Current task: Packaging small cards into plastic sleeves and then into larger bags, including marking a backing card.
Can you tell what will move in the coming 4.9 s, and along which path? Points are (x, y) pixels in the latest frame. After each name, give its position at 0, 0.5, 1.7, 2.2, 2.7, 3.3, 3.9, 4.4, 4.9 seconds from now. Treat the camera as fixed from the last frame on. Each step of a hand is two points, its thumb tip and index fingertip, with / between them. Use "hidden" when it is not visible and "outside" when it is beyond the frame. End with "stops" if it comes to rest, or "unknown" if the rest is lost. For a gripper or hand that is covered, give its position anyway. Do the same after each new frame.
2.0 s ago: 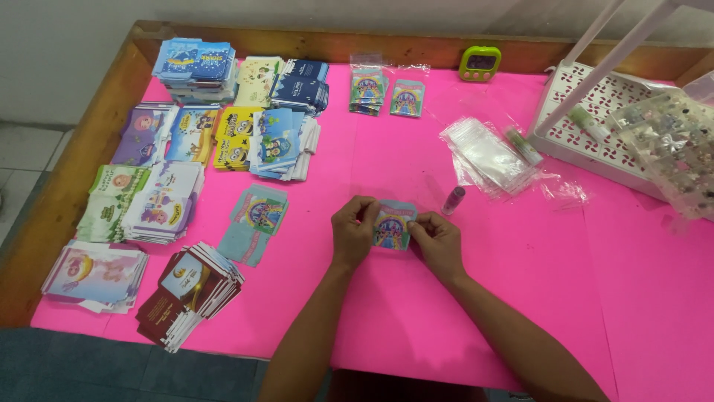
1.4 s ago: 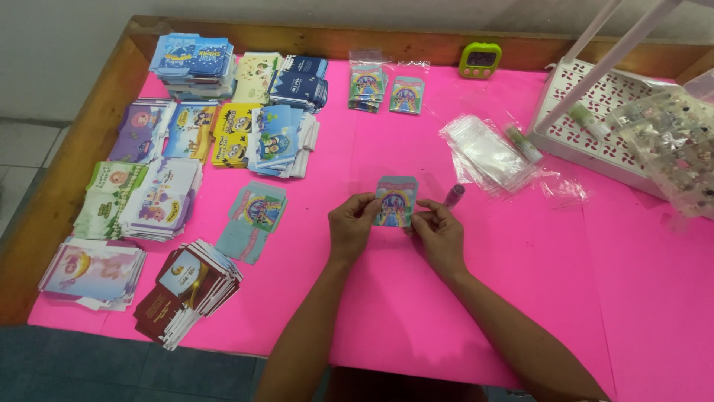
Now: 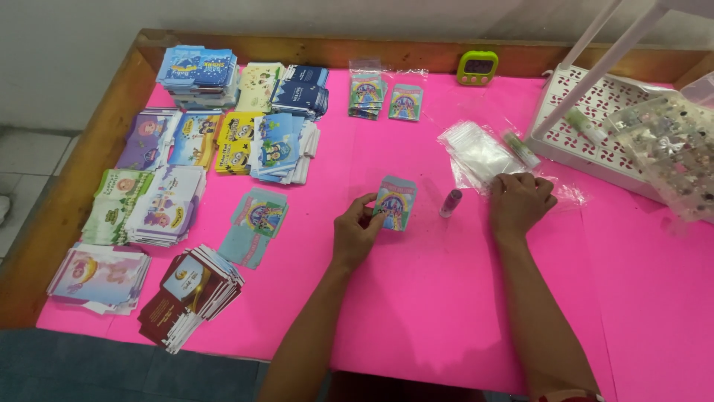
small teal rainbow envelope: (395, 203) (386, 203) (374, 184) (384, 188) (382, 188) (383, 189) (371, 187) (370, 195) (376, 203)
clear plastic sleeve: (491, 173) (436, 191) (394, 234) (393, 249) (399, 254) (393, 237) (395, 242) (398, 258) (400, 251)
left hand: (381, 215)/(379, 196) (377, 211)/(385, 207) (348, 198)/(372, 192) (386, 213)/(383, 198) (387, 218)/(378, 199) (389, 219)/(381, 201) (362, 209)/(337, 172) (358, 204)/(342, 185) (365, 209)/(353, 190)
right hand: (499, 179)/(502, 180) (453, 197)/(454, 200) (393, 234)/(395, 231) (390, 227)/(392, 228) (398, 227)/(400, 222) (390, 242)/(378, 225) (389, 234)/(390, 228) (389, 239)/(389, 232) (394, 230)/(396, 224)

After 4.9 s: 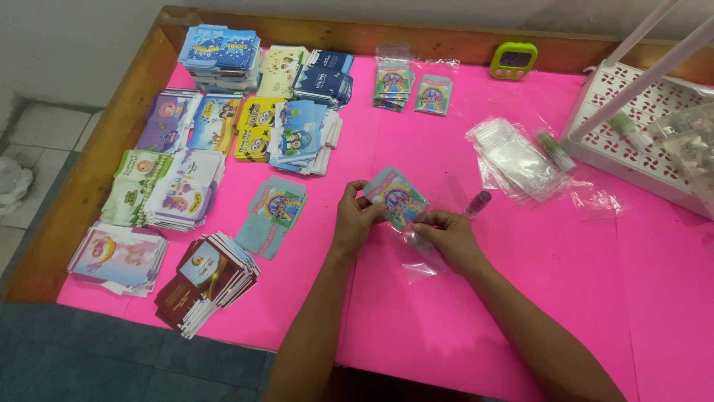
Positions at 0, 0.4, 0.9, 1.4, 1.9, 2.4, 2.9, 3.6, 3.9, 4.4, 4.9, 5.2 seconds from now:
small teal rainbow envelope: (396, 199) (397, 201) (392, 204) (390, 204) (392, 212) (391, 221) (387, 225) (394, 232) (402, 211) (408, 217) (411, 216) (412, 224)
left hand: (385, 205)/(373, 184) (382, 206)/(376, 187) (375, 206)/(379, 191) (375, 207)/(379, 193) (380, 213)/(377, 208) (386, 207)/(389, 197) (382, 207)/(385, 200) (400, 215)/(399, 192) (387, 199)/(387, 180) (393, 205)/(390, 182) (389, 200)/(391, 192) (391, 204)/(395, 200)
right hand: (413, 228)/(415, 222) (412, 229)/(415, 223) (412, 222)/(408, 219) (413, 220)/(413, 222) (415, 224)/(413, 210) (412, 230)/(407, 221) (412, 231)/(405, 225) (411, 235)/(404, 228) (416, 216)/(409, 209) (408, 244)/(408, 217) (412, 237)/(411, 221) (409, 235)/(409, 215)

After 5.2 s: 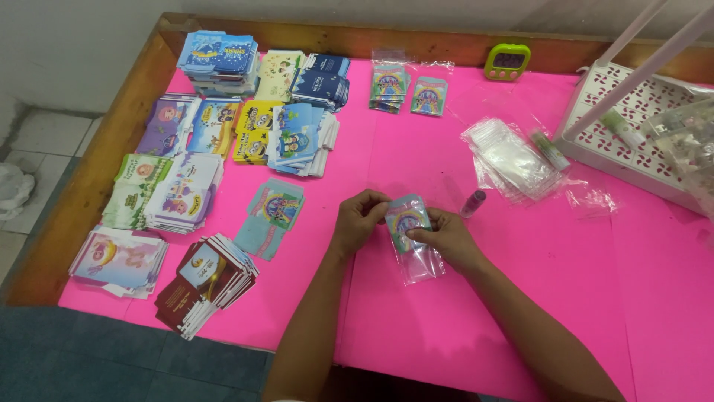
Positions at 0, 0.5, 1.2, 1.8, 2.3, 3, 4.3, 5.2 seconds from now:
small teal rainbow envelope: (408, 224) (413, 228) (416, 242) (409, 226) (411, 231) (407, 222) (400, 175) (444, 91)
clear plastic sleeve: (414, 243) (414, 238) (416, 240) (408, 221) (410, 226) (405, 216) (400, 169) (445, 83)
left hand: (387, 205)/(391, 200) (401, 216)/(398, 201) (399, 217)/(400, 212) (393, 209)/(395, 199) (399, 215)/(401, 206) (390, 201)/(393, 196) (384, 191)/(378, 169) (424, 112)/(421, 80)
right hand: (405, 236)/(405, 215) (407, 230)/(411, 206) (409, 229)/(417, 197) (405, 230)/(406, 211) (407, 227)/(406, 213) (407, 231)/(405, 219) (416, 221)/(422, 197) (421, 221)/(414, 218)

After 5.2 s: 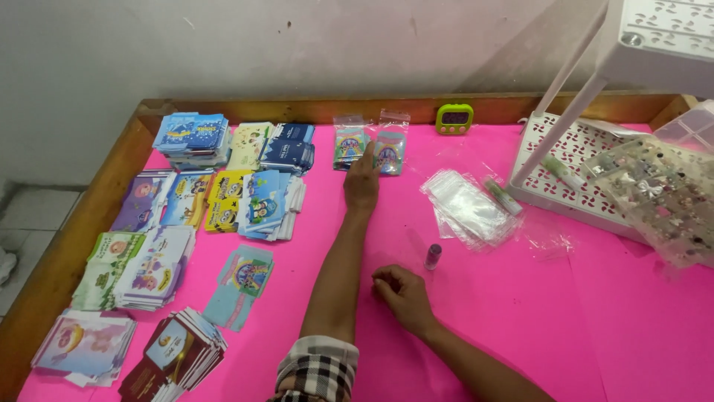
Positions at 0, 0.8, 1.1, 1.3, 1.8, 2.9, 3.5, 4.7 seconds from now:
clear plastic sleeve: (389, 145) (387, 147) (386, 148) (382, 150) (379, 155) stops
unfolded teal envelope card with white back: (240, 287) (240, 287) (240, 287) (240, 287) (240, 287) (251, 279) (358, 271) (372, 292)
left hand: (380, 169)/(371, 142) (394, 175)/(402, 169) (390, 174)/(401, 165) (379, 183)/(391, 172) (345, 254)/(356, 243) (269, 276)/(252, 269) (341, 254)/(351, 245) (365, 277)/(364, 253)
right hand: (379, 280)/(372, 278) (376, 282)/(370, 278) (373, 284)/(368, 280) (373, 285)/(366, 282) (372, 288)/(366, 282) (408, 270)/(446, 243) (413, 267)/(427, 243) (428, 259)/(453, 246)

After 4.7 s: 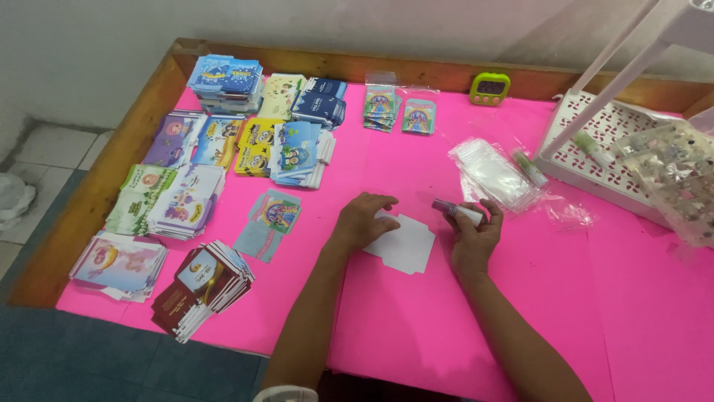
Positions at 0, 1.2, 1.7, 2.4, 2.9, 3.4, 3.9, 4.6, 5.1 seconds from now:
purple glue stick: (459, 212) (413, 211) (418, 215) (435, 222) (458, 215) (441, 241) (436, 247) (437, 218) (440, 209)
left hand: (395, 224)/(397, 201) (399, 234)/(402, 209) (399, 234)/(401, 214) (398, 230)/(401, 227) (400, 238)/(407, 231) (395, 231)/(403, 224) stops
right hand: (458, 212)/(485, 202) (407, 220)/(415, 196) (416, 226)/(420, 199) (432, 233)/(437, 207) (446, 221)/(465, 198) (432, 248)/(441, 226) (429, 250)/(433, 237) (426, 225)/(438, 207) (428, 212)/(446, 200)

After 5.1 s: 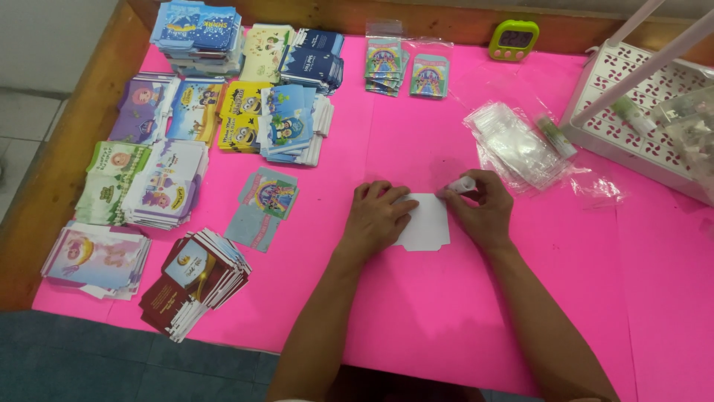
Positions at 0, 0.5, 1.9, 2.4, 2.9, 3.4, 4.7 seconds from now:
purple glue stick: (457, 188) (460, 182) (451, 168) stops
left hand: (406, 213)/(414, 203) (405, 214)/(412, 193) (400, 213)/(401, 194) (395, 200)/(396, 199) (400, 197)/(402, 205) (401, 198)/(402, 207) (383, 208)/(386, 210)
right hand: (444, 191)/(465, 178) (459, 189)/(469, 168) (432, 202)/(427, 195) (428, 203)/(425, 201) (429, 205)/(427, 208) (430, 207)/(427, 210) (434, 210)/(430, 210)

